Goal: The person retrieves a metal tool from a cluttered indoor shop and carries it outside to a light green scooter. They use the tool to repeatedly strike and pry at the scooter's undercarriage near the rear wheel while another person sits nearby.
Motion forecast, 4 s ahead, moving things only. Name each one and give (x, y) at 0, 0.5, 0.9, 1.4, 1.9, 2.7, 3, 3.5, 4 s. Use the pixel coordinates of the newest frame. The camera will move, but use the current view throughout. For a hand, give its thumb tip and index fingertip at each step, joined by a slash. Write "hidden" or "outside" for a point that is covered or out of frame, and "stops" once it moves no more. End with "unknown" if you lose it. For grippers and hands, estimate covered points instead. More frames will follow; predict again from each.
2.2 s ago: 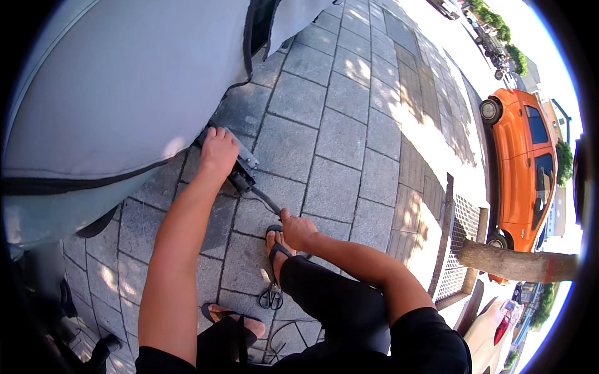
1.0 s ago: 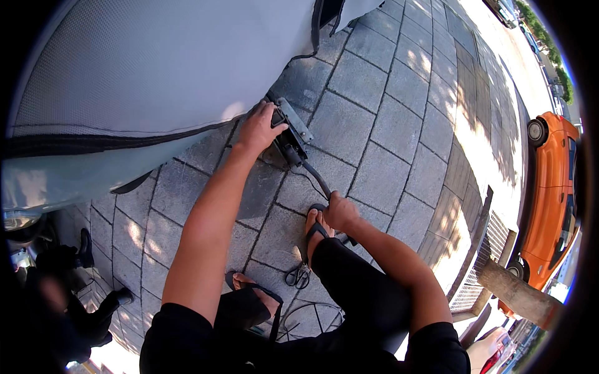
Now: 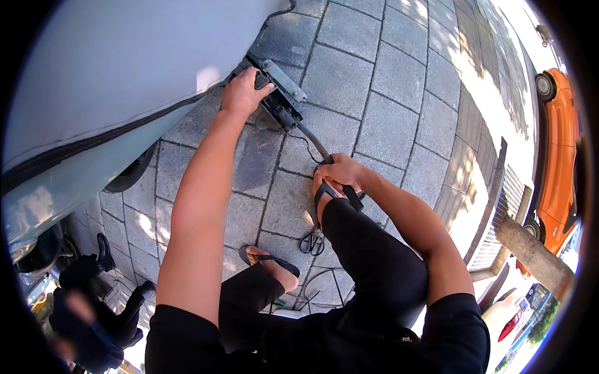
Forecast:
metal floor jack with long handle: (283, 108) (280, 106) (279, 105) (277, 102) (279, 102) (275, 101) (258, 121) (240, 135) (242, 138)
left hand: (271, 85)/(255, 73) (269, 86)/(253, 77) (269, 87)/(254, 73) (261, 101)/(237, 94) (257, 92)/(244, 82) (181, 124)/(180, 116) (159, 151)/(164, 145) (186, 252)/(179, 230) (197, 318)/(184, 300)
right hand: (321, 172)/(325, 179) (335, 176)/(340, 182) (334, 179)/(334, 183) (323, 170)/(327, 173) (339, 164)/(343, 160) (324, 170)/(331, 168) (289, 199)/(292, 201) (265, 207)/(268, 207) (297, 182)/(300, 185)

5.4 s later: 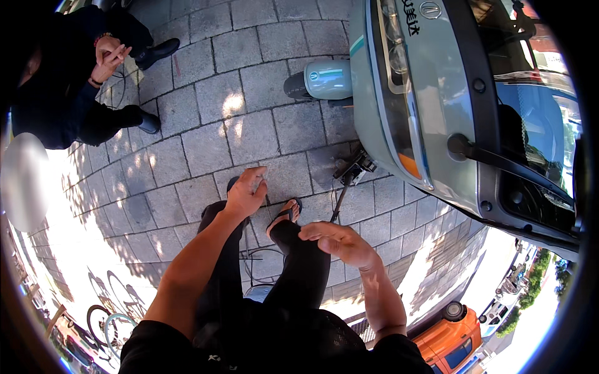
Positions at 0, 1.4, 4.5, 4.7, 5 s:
left hand: (265, 184)/(265, 170) (239, 95)/(241, 82) (226, 72)/(223, 59) (227, 71)/(224, 59) (245, 87)/(246, 75)
right hand: (324, 246)/(307, 234) (257, 243)/(260, 242) unknown

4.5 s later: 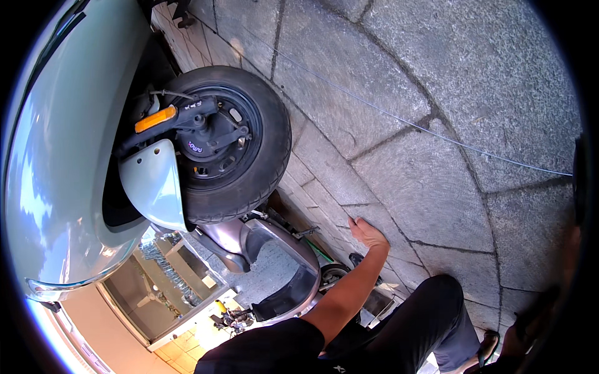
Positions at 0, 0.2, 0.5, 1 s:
left hand: (357, 218)/(349, 217) (358, 215)/(350, 215) (364, 193)/(352, 190) (378, 165)/(360, 168)

